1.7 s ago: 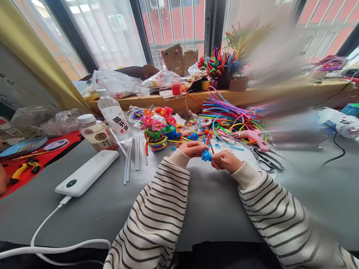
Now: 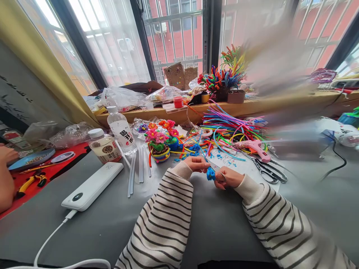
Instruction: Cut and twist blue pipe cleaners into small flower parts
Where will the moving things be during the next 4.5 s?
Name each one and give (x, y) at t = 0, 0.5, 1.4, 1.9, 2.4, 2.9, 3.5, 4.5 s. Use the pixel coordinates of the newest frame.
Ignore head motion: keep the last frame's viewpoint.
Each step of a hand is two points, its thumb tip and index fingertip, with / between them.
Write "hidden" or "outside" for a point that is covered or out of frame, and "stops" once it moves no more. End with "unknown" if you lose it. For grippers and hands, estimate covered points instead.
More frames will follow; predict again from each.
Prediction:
blue pipe cleaner flower: (211, 173) (211, 174) (210, 193) (202, 173) (196, 149) (195, 148) (194, 148) (192, 147)
small metal scissors: (215, 171) (216, 171) (229, 155) (237, 150) (231, 154) (220, 162) stops
left hand: (210, 165)/(205, 169) (210, 165)/(204, 169) (214, 185)/(209, 185) (211, 167)/(209, 168) (196, 148)/(193, 148) (194, 147)/(193, 145) (197, 147)/(196, 146) (192, 147)/(189, 145)
right hand: (213, 173)/(224, 190) (213, 176)/(225, 186) (217, 158)/(214, 161) (226, 150)/(223, 150) (221, 154)/(217, 160) (211, 166)/(206, 171) (212, 167)/(221, 169) (217, 172)/(221, 171)

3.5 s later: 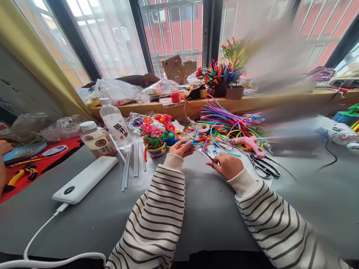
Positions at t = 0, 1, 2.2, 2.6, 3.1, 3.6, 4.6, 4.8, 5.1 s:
blue pipe cleaner flower: (190, 143) (188, 142) (194, 143) (198, 144) stops
left hand: (193, 142)/(191, 141) (188, 142)/(185, 140) (196, 144)/(192, 143) (199, 147)/(195, 143) stops

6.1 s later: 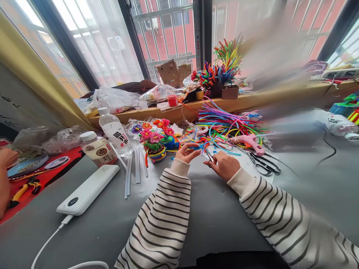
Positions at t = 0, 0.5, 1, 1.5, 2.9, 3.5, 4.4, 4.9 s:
blue pipe cleaner flower: (196, 148) (197, 148) (198, 148) (198, 148) (197, 149) (198, 149) (199, 155) (202, 159)
right hand: (206, 162)/(215, 163) (206, 161)/(216, 161) (206, 162)/(214, 162) (206, 162)/(213, 163) (203, 163)/(213, 164) (204, 162)/(211, 168) (204, 165)/(212, 172) (203, 168)/(212, 175)

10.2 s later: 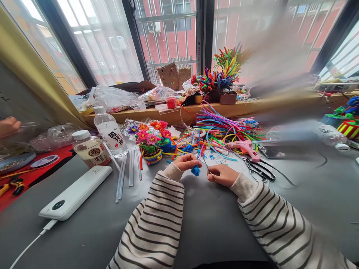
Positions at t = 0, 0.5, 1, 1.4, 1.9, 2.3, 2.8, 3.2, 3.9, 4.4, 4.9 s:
left hand: (199, 162)/(195, 164) (202, 169)/(199, 170) (202, 167)/(200, 170) (202, 168)/(198, 169) (202, 167)/(199, 169) (202, 166)/(199, 166) (202, 166)/(199, 167) (202, 166)/(198, 167) (200, 162)/(198, 164) stops
right hand: (204, 178)/(212, 182) (210, 184)/(222, 190) (209, 177)/(224, 183) (210, 177)/(226, 180) (207, 178)/(221, 185) (205, 181)/(214, 189) (210, 170)/(207, 183) (206, 180)/(211, 188) (211, 168)/(210, 182) (206, 171)/(205, 185) (203, 174)/(208, 187)

